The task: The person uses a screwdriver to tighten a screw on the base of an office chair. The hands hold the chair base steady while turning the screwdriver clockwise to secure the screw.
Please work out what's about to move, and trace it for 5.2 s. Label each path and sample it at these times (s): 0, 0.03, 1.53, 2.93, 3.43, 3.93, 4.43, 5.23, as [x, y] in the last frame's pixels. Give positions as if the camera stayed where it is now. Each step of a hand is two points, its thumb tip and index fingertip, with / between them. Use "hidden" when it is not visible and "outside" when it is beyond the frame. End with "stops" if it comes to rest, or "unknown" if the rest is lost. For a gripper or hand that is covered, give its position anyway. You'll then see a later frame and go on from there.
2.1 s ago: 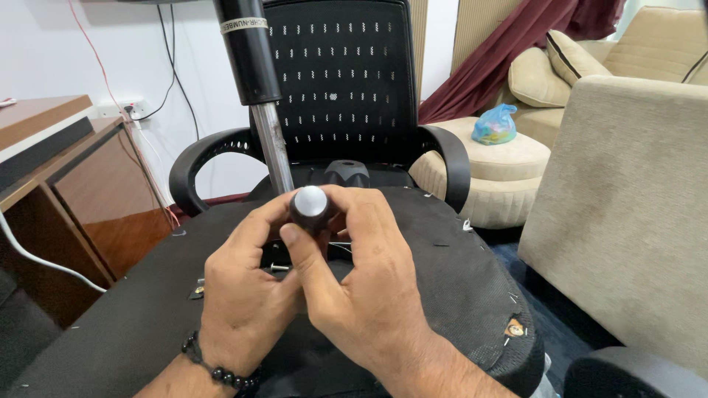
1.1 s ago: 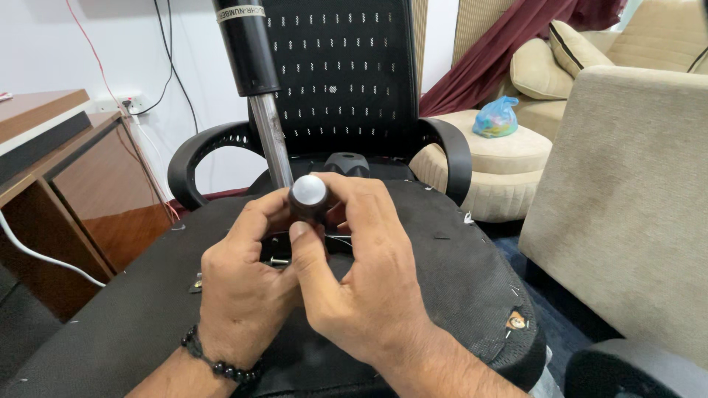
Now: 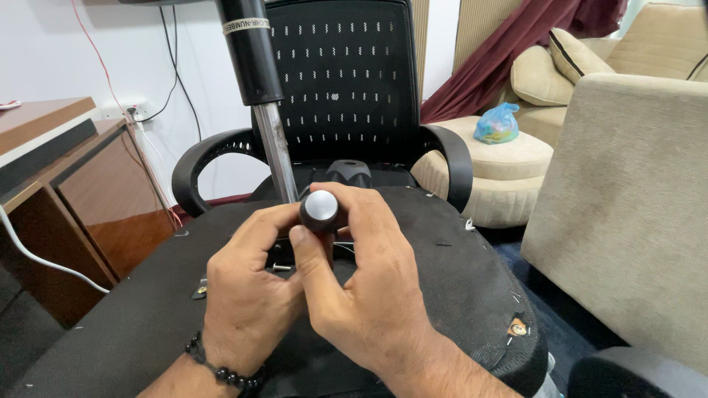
black and red screwdriver with silver cap: [320, 212] [317, 212] [316, 207] [315, 193] [307, 216] [325, 198] [323, 217] [317, 227]
right hand: [294, 239]/[318, 204] [292, 238]/[317, 207] [292, 228]/[312, 193] [302, 222]/[326, 189] [283, 235]/[304, 210] [303, 226]/[323, 195] [302, 242]/[318, 208] [281, 240]/[329, 217]

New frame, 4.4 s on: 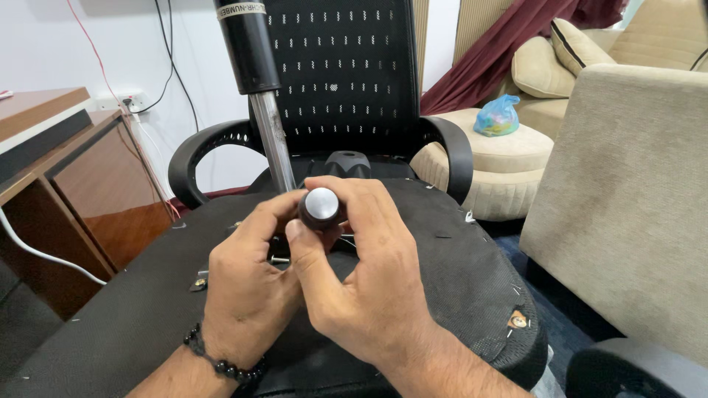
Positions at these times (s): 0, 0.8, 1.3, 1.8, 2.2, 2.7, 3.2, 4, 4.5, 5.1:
black and red screwdriver with silver cap: [321, 210] [315, 221] [309, 220] [317, 218] [320, 218] [327, 209] [322, 221] [330, 198] [329, 201] [331, 212]
left hand: [330, 238]/[307, 197] [327, 239]/[303, 206] [325, 234]/[294, 209] [325, 237]/[300, 209] [326, 239]/[302, 212] [324, 237]/[299, 208] [329, 248]/[306, 212] [323, 237]/[314, 200] [323, 236]/[314, 204] [334, 252]/[315, 206]
right hand: [299, 235]/[316, 200] [278, 234]/[327, 210] [273, 237]/[314, 204] [271, 231]/[319, 200] [276, 225]/[324, 214] [289, 219]/[334, 202] [277, 228]/[325, 211] [302, 220]/[328, 190] [305, 227]/[320, 187] [283, 216]/[331, 207]

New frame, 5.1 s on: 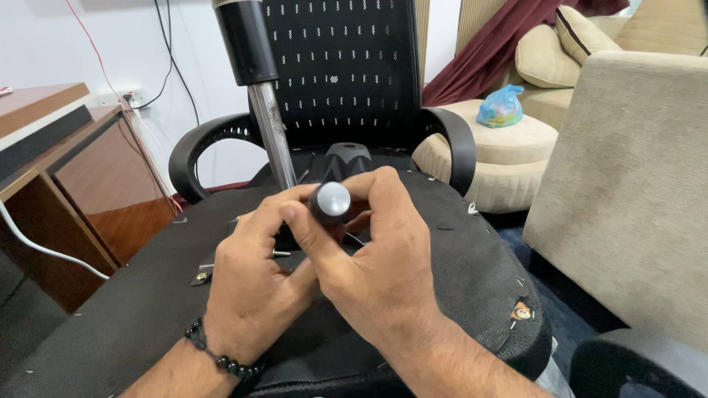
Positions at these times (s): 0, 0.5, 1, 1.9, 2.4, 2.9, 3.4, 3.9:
black and red screwdriver with silver cap: [331, 205] [320, 216] [324, 206] [352, 226] [337, 217] [337, 219] [309, 209] [377, 215]
left hand: [334, 245]/[315, 199] [336, 243]/[312, 204] [337, 233]/[310, 187] [339, 235]/[329, 210] [337, 239]/[321, 205] [333, 234]/[317, 198] [330, 232]/[323, 214] [347, 248]/[342, 211]
right hand: [281, 208]/[330, 199] [272, 220]/[319, 204] [292, 227]/[309, 200] [308, 219]/[332, 215] [292, 218]/[334, 207] [287, 218]/[321, 193] [282, 225]/[313, 199] [322, 194]/[365, 244]

